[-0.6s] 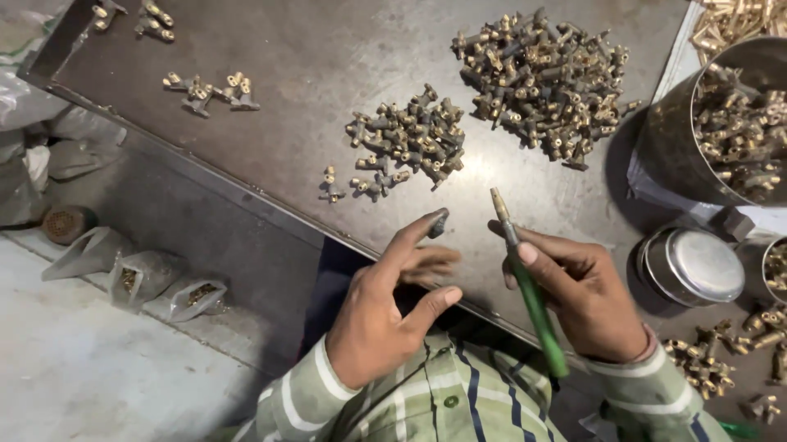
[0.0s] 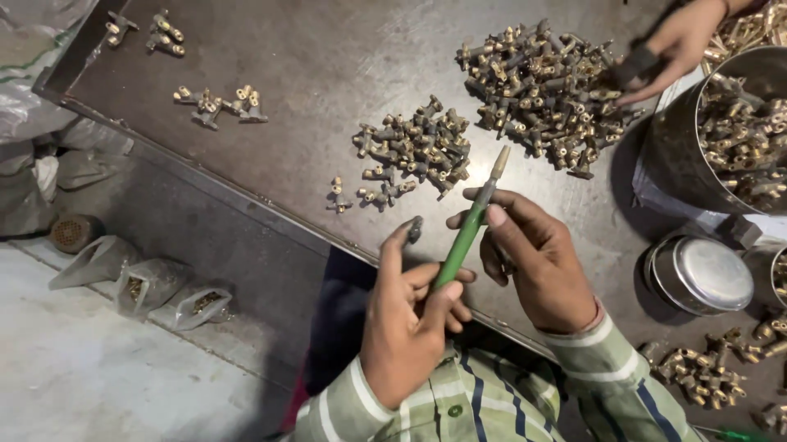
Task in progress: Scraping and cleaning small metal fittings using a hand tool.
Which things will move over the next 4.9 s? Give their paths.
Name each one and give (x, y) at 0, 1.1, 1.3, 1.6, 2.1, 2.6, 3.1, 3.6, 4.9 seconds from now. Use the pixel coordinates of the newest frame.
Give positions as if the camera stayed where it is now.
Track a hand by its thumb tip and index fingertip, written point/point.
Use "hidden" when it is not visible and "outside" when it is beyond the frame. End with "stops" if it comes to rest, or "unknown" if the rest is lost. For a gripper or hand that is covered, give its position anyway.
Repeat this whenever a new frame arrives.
green-handled tool with brass tip: (467, 233) (556, 325) (558, 327) (560, 324) (543, 302) (431, 244) (454, 265) (444, 263) (468, 271)
small brass valve fitting: hidden hidden hidden hidden hidden (522, 226) (536, 231) (534, 225) (563, 215)
left hand: (457, 285)/(421, 228) (447, 283)/(475, 221) (455, 290)/(479, 221) (454, 285)/(479, 217) (456, 287)/(471, 221) (403, 255)/(392, 221) (417, 267)/(418, 230) (429, 268)/(421, 231) (455, 277)/(445, 241)
right hand: (496, 212)/(469, 195) (539, 280)/(504, 258) (543, 276)/(502, 256) (548, 270)/(505, 257) (541, 254)/(501, 236) (549, 212)/(519, 199) (552, 238)/(532, 199) (562, 210)/(525, 200) (593, 201)/(575, 185)

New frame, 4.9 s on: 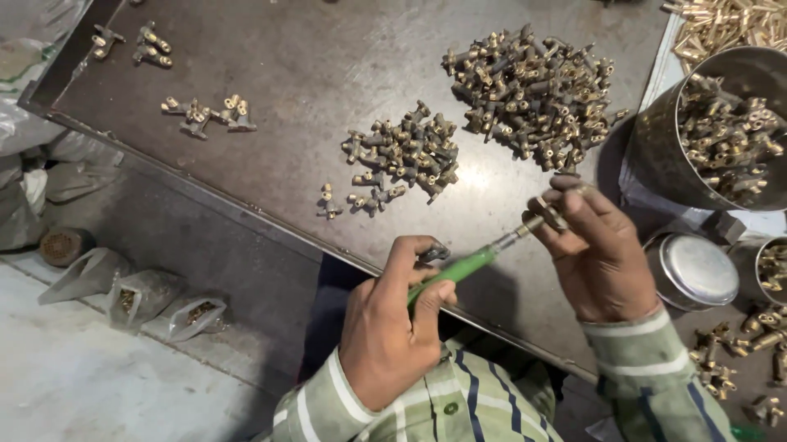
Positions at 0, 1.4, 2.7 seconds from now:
small brass valve fitting: (550, 214) (541, 218) (515, 220)
right hand: (578, 200)/(560, 185) (563, 213)/(535, 192) (537, 215)/(520, 204)

